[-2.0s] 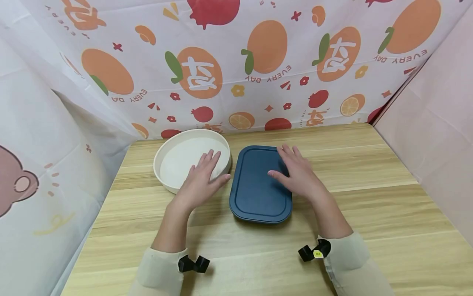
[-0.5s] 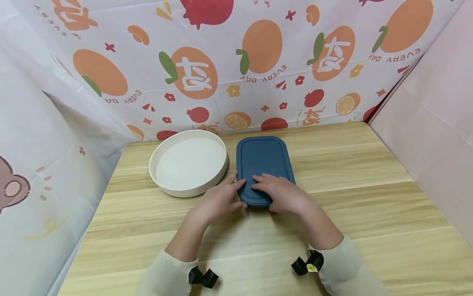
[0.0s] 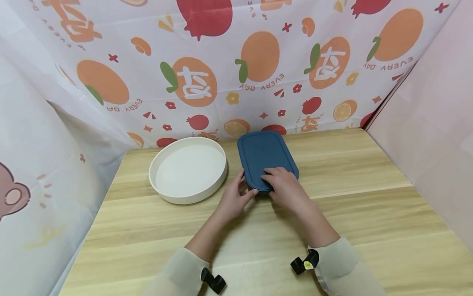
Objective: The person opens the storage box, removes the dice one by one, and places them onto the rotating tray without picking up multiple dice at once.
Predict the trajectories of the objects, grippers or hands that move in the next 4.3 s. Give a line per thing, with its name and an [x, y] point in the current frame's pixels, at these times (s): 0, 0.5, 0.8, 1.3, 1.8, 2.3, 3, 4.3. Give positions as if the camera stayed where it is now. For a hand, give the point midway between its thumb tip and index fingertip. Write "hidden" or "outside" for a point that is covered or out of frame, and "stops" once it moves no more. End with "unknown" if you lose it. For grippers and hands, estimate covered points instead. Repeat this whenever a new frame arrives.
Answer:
dark blue box lid: [268, 160] [269, 158] [270, 158] [272, 157] [273, 157] [274, 156] [274, 151] [326, 153]
left hand: [239, 178] [239, 177] [240, 177] [241, 176] [241, 174] [240, 174] [250, 185] [252, 187]
right hand: [252, 185] [246, 187] [245, 186] [246, 185] [246, 183] [247, 182] [255, 172] [345, 168]

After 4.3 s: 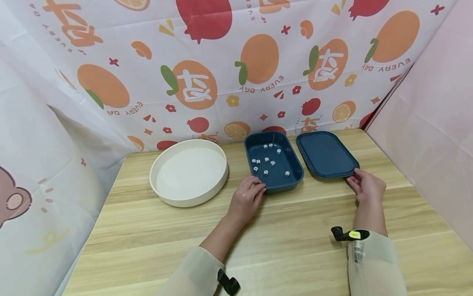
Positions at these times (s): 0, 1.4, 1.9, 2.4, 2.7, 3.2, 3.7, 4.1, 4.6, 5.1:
small white die: [287, 173] [287, 173] [287, 173] [287, 173] hidden hidden hidden [248, 148] [191, 177] [192, 187]
left hand: [253, 188] [161, 199] stops
right hand: [345, 168] [349, 170] [348, 166] [275, 170] [270, 172] [267, 170] [266, 163] [234, 150] [177, 180] [180, 189]

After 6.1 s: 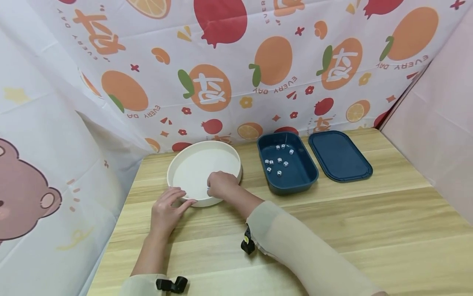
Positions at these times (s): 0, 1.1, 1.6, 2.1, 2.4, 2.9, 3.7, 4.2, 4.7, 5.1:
small white die: [279, 173] [279, 173] [279, 173] [279, 173] [279, 173] [279, 174] [279, 173] [273, 168] [258, 156] [227, 170]
right hand: [197, 192] [244, 159] [267, 163] [273, 170] [270, 176] [268, 177] [265, 176] [261, 171] [244, 158] [214, 171]

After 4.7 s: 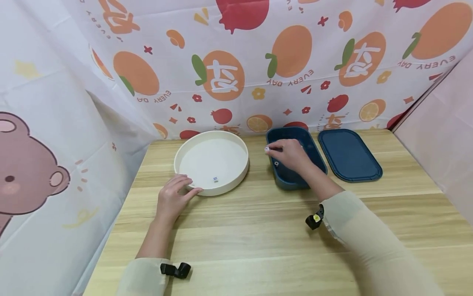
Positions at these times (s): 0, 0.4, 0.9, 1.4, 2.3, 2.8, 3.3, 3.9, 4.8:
small white die: [267, 150] [235, 161] [223, 169] [224, 177] stops
right hand: [253, 151] [222, 161] [208, 169] [209, 172] [209, 172] [219, 160] [256, 145] [265, 163] [265, 164]

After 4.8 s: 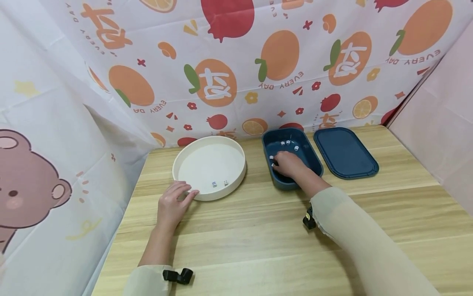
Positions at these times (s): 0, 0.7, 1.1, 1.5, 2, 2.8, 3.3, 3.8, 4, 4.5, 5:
small white die: [273, 165] [273, 165] [272, 161] [271, 156] [270, 151] [223, 159] [218, 175] hidden hidden hidden hidden
right hand: [262, 167] [262, 166] [262, 167] [261, 164] [257, 153] [209, 159] [206, 178] stops

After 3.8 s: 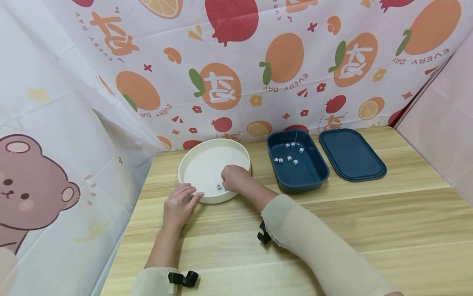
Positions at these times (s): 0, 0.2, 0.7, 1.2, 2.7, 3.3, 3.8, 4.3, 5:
right hand: [214, 184] [214, 184] [215, 184] [213, 181] [271, 150] [279, 164] stops

